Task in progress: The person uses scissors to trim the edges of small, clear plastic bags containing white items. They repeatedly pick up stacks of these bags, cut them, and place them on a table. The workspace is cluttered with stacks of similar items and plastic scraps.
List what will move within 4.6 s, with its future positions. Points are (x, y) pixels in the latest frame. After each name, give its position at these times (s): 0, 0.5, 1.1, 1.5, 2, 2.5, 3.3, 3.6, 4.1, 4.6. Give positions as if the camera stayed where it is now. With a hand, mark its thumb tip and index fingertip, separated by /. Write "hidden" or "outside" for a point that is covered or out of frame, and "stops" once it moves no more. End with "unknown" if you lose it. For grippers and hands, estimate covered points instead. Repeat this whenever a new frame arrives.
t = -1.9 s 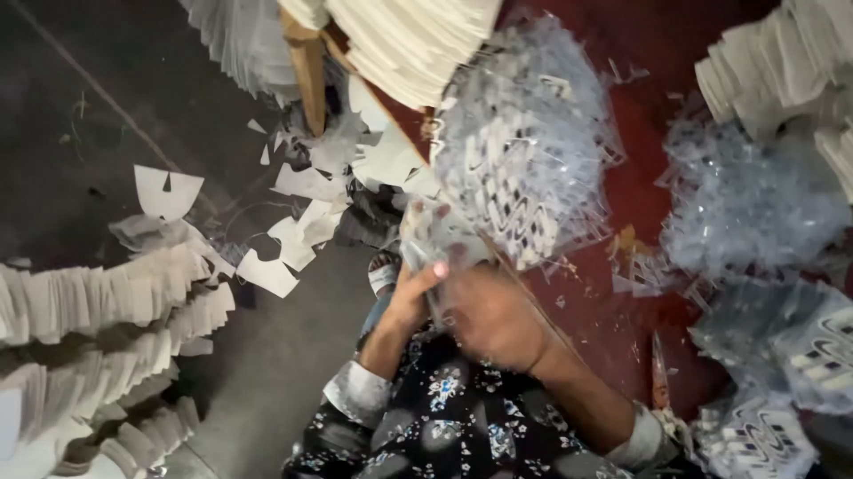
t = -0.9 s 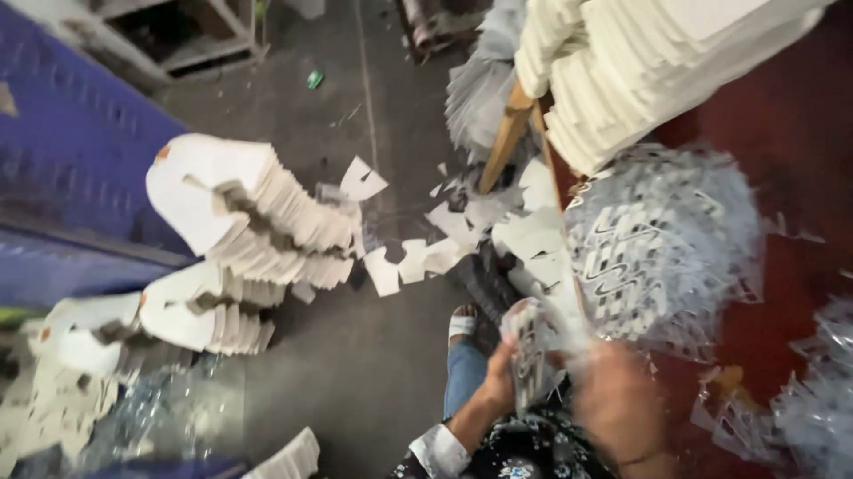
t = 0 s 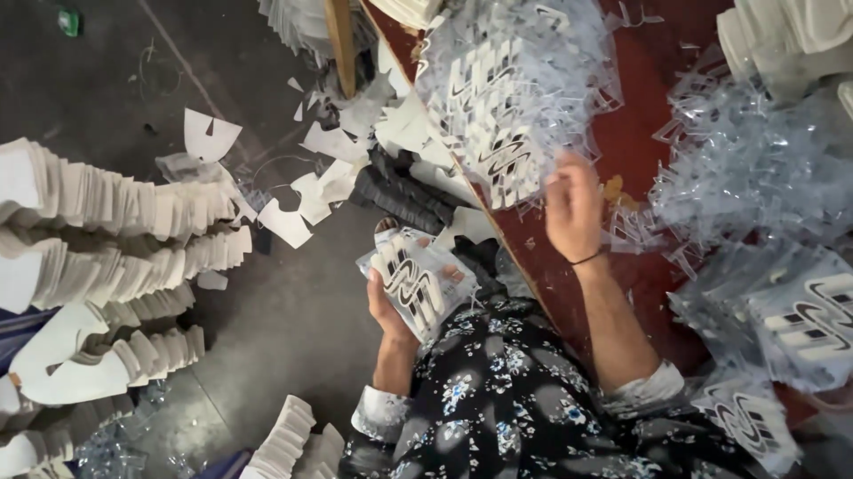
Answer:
stack of clear printed plastic bags: (416, 282) (430, 287) (422, 300) (419, 300) (434, 303) (426, 301) (436, 273) (471, 291) (465, 295) (444, 288)
scissors with cloth-wrapped handles: (632, 333) (632, 333) (632, 333) (632, 333) (632, 333) (632, 333) (594, 362) (600, 384) (595, 393) (516, 378)
left hand: (369, 269)/(422, 241) (386, 275)/(434, 247) (378, 286)/(420, 253) (404, 301)/(416, 246) (423, 324)/(431, 246) (412, 313)/(423, 244) (418, 286)/(440, 285) (469, 305)/(480, 236) (449, 327)/(490, 256) (430, 333)/(486, 254)
right hand: (544, 179)/(551, 176) (487, 195)/(511, 170) (529, 200)/(529, 177) (436, 340)/(440, 310) (455, 296)/(462, 260) (441, 300)/(447, 251) (592, 395)/(602, 393) (590, 424)/(626, 430) (582, 456)/(573, 424) outside/(514, 398)

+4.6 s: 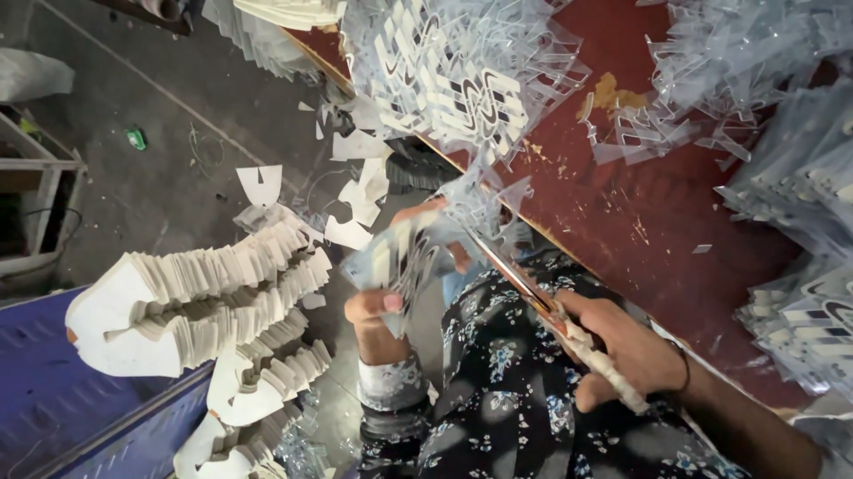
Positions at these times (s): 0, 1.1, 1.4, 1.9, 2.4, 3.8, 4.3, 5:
stack of clear printed plastic bags: (407, 255) (453, 241) (408, 208) (429, 201) (455, 220) (452, 236) (473, 210) (499, 215)
scissors with cloth-wrapped handles: (544, 309) (566, 250) (551, 306) (544, 297) (560, 282) (541, 280) (553, 285) (564, 279)
left hand: (399, 301)/(444, 205) (445, 283)/(468, 219) (387, 242)/(415, 224) (427, 265)/(452, 152) (445, 269)/(486, 163) (495, 248)/(475, 207) (514, 232)/(494, 181) (532, 246)/(520, 194)
right hand: (590, 404)/(546, 328) (541, 309)/(551, 299) (579, 384)/(560, 357) (563, 368)/(508, 317) (529, 367)/(504, 247) (511, 370)/(514, 276) (531, 324)/(528, 271) (535, 335)/(530, 278)

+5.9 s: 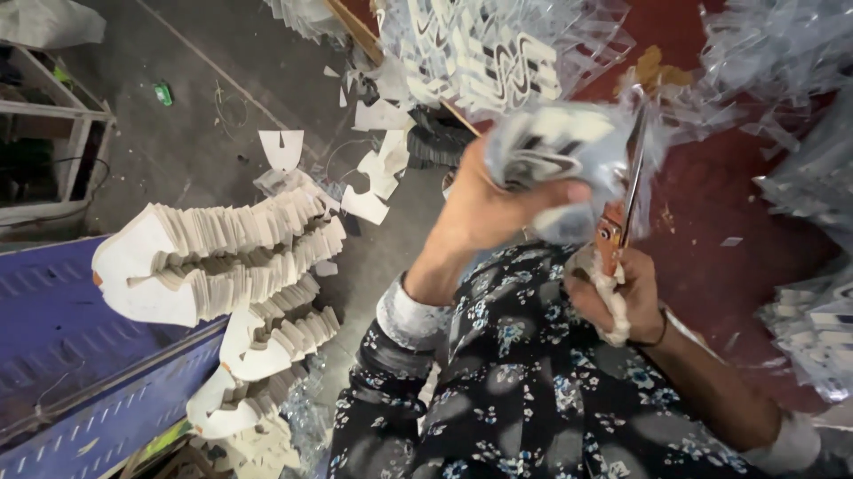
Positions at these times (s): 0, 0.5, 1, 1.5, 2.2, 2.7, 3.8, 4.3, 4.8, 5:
stack of clear printed plastic bags: (557, 157) (518, 18) (580, 86) (602, 69) (649, 70) outside hidden hidden hidden hidden
scissors with cloth-wrapped handles: (609, 233) (579, 262) (597, 230) (603, 226) (611, 227) (724, 223) (677, 241) stops
bunch of clear plastic offcuts: hidden hidden (694, 182) (783, 123) (783, 123) (783, 123) (783, 123) (766, 82) hidden hidden
left hand: (581, 206)/(582, 134) (541, 25)/outside (557, 68)/(545, 51) (562, 49)/(563, 18) (623, 55)/(620, 9) outside (523, 153)/(505, 135) (409, 205)/(400, 199) (388, 173)/(381, 166) (382, 160)/(373, 152)
right hand: (598, 289)/(588, 284) (552, 348)/(543, 269) (580, 334)/(545, 223) (550, 290)/(543, 227) (555, 257)/(575, 240) (707, 262)/(674, 259) (686, 288)/(745, 228) outside unknown

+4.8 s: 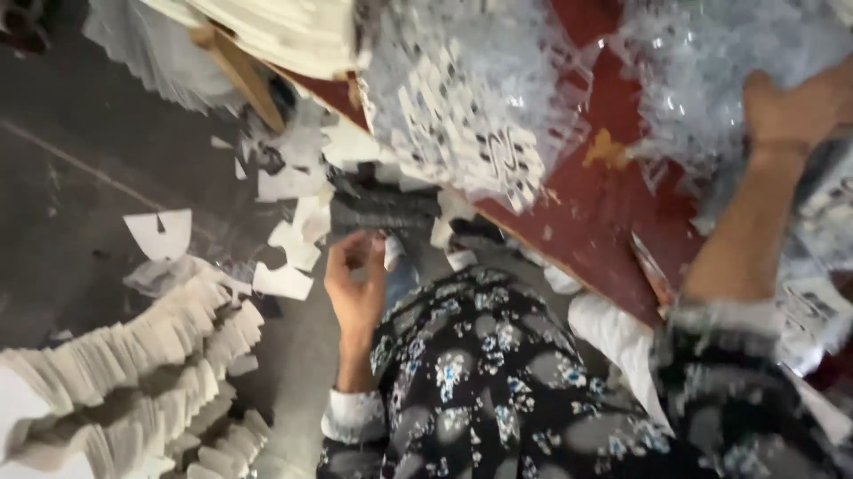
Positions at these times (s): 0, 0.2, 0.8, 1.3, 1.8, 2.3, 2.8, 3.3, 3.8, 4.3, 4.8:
stack of clear printed plastic bags: hidden hidden hidden hidden hidden (454, 299) (482, 317) (481, 304) (493, 306) (488, 320) (488, 305)
left hand: (381, 243)/(366, 235) (370, 229)/(354, 220) (341, 216)/(329, 201) (407, 230)/(395, 210) (490, 237)/(474, 222) (437, 302)/(441, 257) (437, 322)/(468, 262) (465, 316)/(474, 256) (473, 322)/(480, 259) (457, 352)/(477, 287) (448, 309)/(465, 265)

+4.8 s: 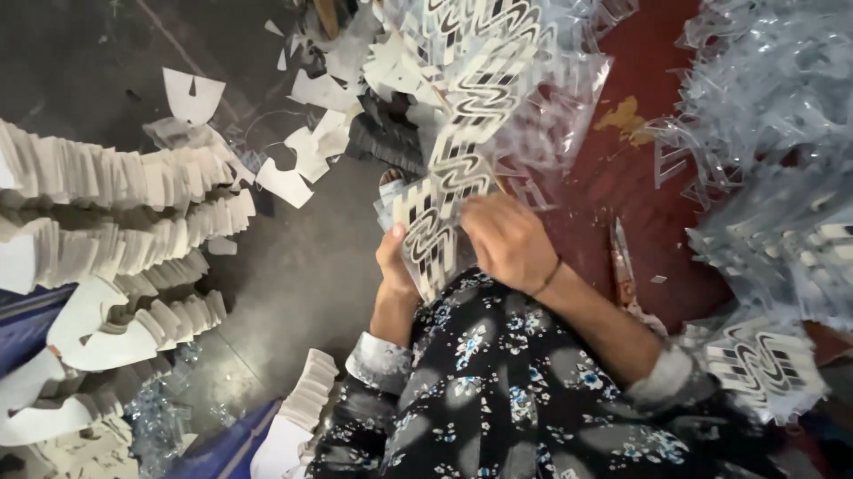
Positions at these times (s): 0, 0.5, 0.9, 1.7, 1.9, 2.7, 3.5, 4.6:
stack of clear printed plastic bags: (429, 233) (436, 228) (424, 239) (409, 236) (419, 240) (421, 230) (420, 246) (417, 239)
left hand: (391, 225)/(428, 198) (411, 221)/(451, 186) (397, 233)/(435, 186) (369, 223)/(423, 184) (370, 226)/(431, 183) (380, 215)/(436, 179) (367, 224)/(415, 190) (389, 236)/(422, 185)
right hand: (470, 223)/(470, 213) (468, 263)/(464, 248) (507, 119)/(502, 116) (511, 143)/(503, 135) (490, 147)/(500, 108) (606, 91)/(608, 83) (490, 113)/(505, 70) (615, 85)/(613, 75)

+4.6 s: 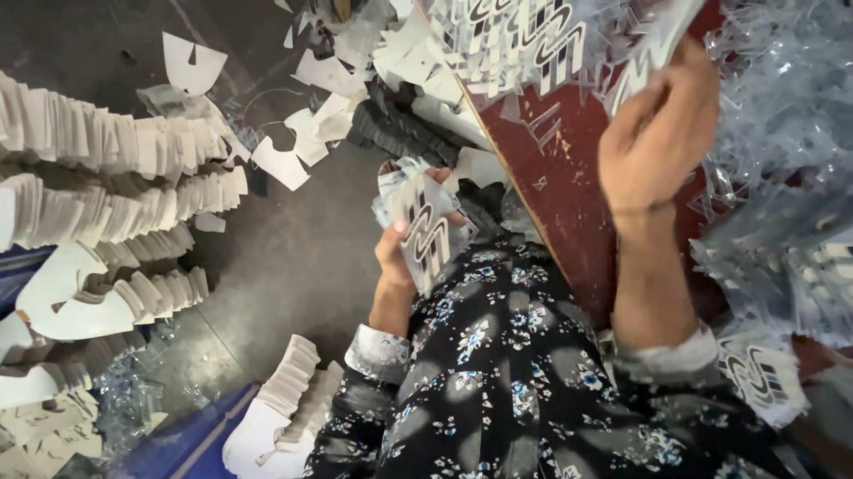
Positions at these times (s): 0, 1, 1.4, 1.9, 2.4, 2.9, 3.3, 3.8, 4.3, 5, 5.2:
stack of clear printed plastic bags: (426, 226) (382, 194) (343, 125) (337, 136) (306, 115) (330, 115) (377, 153) (406, 200) (427, 224) (427, 229) (436, 247)
left hand: (400, 220)/(433, 172) (347, 179)/(392, 147) (309, 101)/(366, 81) (306, 104)/(362, 98) (276, 81)/(340, 88) (302, 86)/(363, 84) (352, 128)/(410, 115) (374, 183)/(425, 154) (401, 214)/(445, 174) (408, 226)/(452, 181) (420, 260)/(460, 214)
right hand: (641, 82)/(639, 71) (498, 76)/(531, 4) (507, 133)/(520, 84) (447, 1)/outside (570, 89)/(584, 100) (488, 145)/(513, 120) (489, 161)/(509, 121) (530, 157)/(526, 141) (628, 142)/(627, 136) (444, 289)/(441, 246) (441, 300)/(434, 208)

